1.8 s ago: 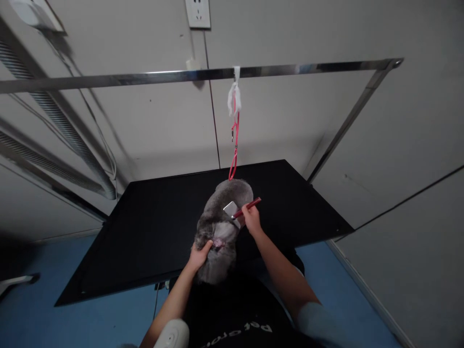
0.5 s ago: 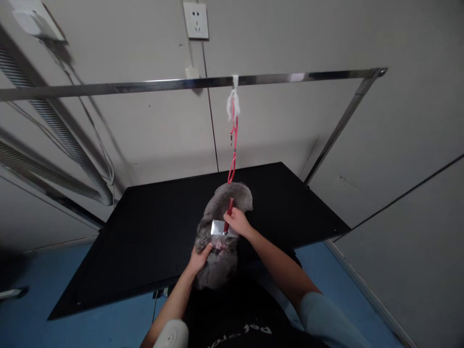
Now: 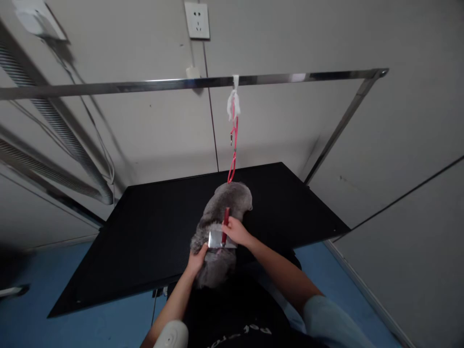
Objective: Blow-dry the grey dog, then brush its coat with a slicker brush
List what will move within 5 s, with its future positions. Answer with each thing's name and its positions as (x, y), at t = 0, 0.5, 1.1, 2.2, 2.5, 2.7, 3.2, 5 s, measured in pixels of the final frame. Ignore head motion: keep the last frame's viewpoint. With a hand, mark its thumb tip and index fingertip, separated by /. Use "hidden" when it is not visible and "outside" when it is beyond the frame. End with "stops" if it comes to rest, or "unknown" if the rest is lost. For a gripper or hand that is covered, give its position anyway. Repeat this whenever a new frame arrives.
slicker brush with red handle: (223, 234) (235, 243) (241, 244) (227, 290) (229, 299) (229, 308) (229, 306) (223, 294)
right hand: (227, 216)/(229, 216) (241, 227)/(242, 231) (249, 233)/(250, 237) (223, 301)/(221, 296) (227, 308)/(224, 303) (229, 316)/(226, 311) (226, 313)/(224, 313) (222, 313)/(223, 315)

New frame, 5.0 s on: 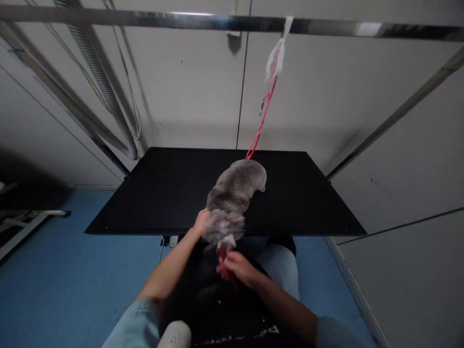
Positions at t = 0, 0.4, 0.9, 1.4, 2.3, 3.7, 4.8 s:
slicker brush with red handle: (224, 252) (221, 247) (210, 281) (228, 243) (229, 243) (232, 245) (245, 266)
right hand: (221, 266)/(221, 268) (215, 263)/(214, 266) (209, 276)/(209, 282) (218, 261)/(217, 265) (224, 263)/(223, 267) (235, 247)/(236, 255) (241, 259)/(246, 264)

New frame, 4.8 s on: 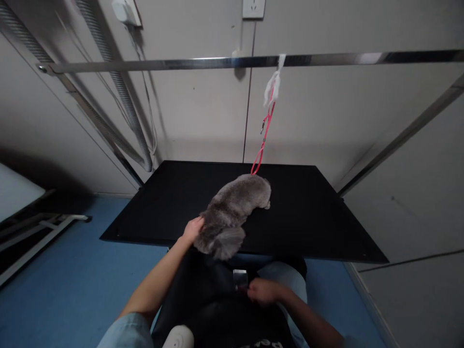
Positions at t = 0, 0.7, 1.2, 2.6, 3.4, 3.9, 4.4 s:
slicker brush with red handle: (243, 284) (240, 260) (240, 279) (239, 274) (227, 290) (231, 249) hidden
left hand: (207, 222)/(206, 222) (204, 218)/(207, 217) (223, 238)/(226, 242) unknown
right hand: (239, 276)/(244, 282) (241, 259)/(244, 268) (242, 274)/(244, 286) (235, 275)/(235, 281) (228, 281)/(228, 289) (229, 265)/(228, 275) unknown

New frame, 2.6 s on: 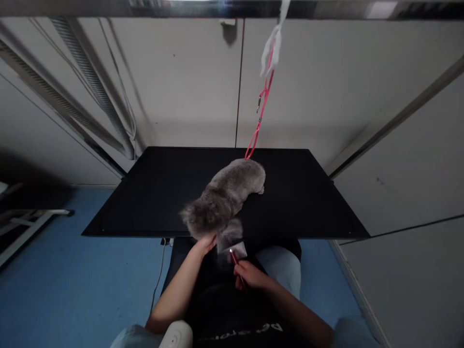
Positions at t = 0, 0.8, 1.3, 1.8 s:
slicker brush with red handle: (235, 260) (224, 277) (227, 237) hidden
right hand: (231, 261)/(232, 267) (224, 268)/(224, 275) (225, 253)/(224, 262) unknown

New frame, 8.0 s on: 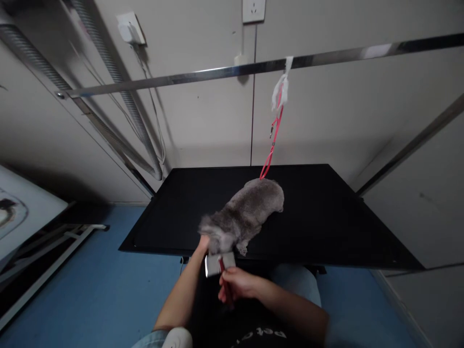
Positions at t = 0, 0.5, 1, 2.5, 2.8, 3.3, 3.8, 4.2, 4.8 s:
slicker brush with red handle: (223, 270) (229, 248) (230, 308) (272, 230) (273, 228) (276, 224) (265, 271) (246, 228) (261, 233)
grey dog: (243, 213) (244, 212) (244, 215) (251, 211) (251, 211) (252, 209) (254, 208) (258, 206) (263, 208)
left hand: (214, 226)/(214, 226) (214, 228)/(215, 226) (217, 255)/(216, 239) (229, 238)/(230, 227) (230, 235)/(229, 225) (230, 235)/(226, 220) (230, 228)/(226, 215) (239, 204)/(237, 206) (263, 196)/(261, 201)
right hand: (221, 267)/(220, 277) (225, 260)/(223, 271) (231, 301)/(233, 311) (275, 234)/(271, 233) (275, 231)/(271, 231) (284, 225)/(280, 227) (273, 288)/(266, 274) (246, 235)/(247, 235) (261, 231)/(255, 235)

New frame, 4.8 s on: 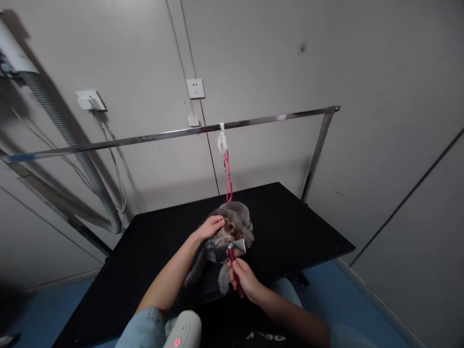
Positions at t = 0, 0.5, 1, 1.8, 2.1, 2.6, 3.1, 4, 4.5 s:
slicker brush with red handle: (233, 258) (230, 245) (227, 244) (222, 242) (219, 255) (224, 255) (228, 243) (221, 276) (224, 246)
left hand: (227, 222)/(227, 227) (225, 219)/(221, 226) (213, 215)/(214, 224) (213, 208)/(212, 215) (216, 207)/(214, 215) (218, 220)/(223, 220) (222, 215)/(224, 221) (225, 204)/(225, 213) (228, 207)/(227, 216)

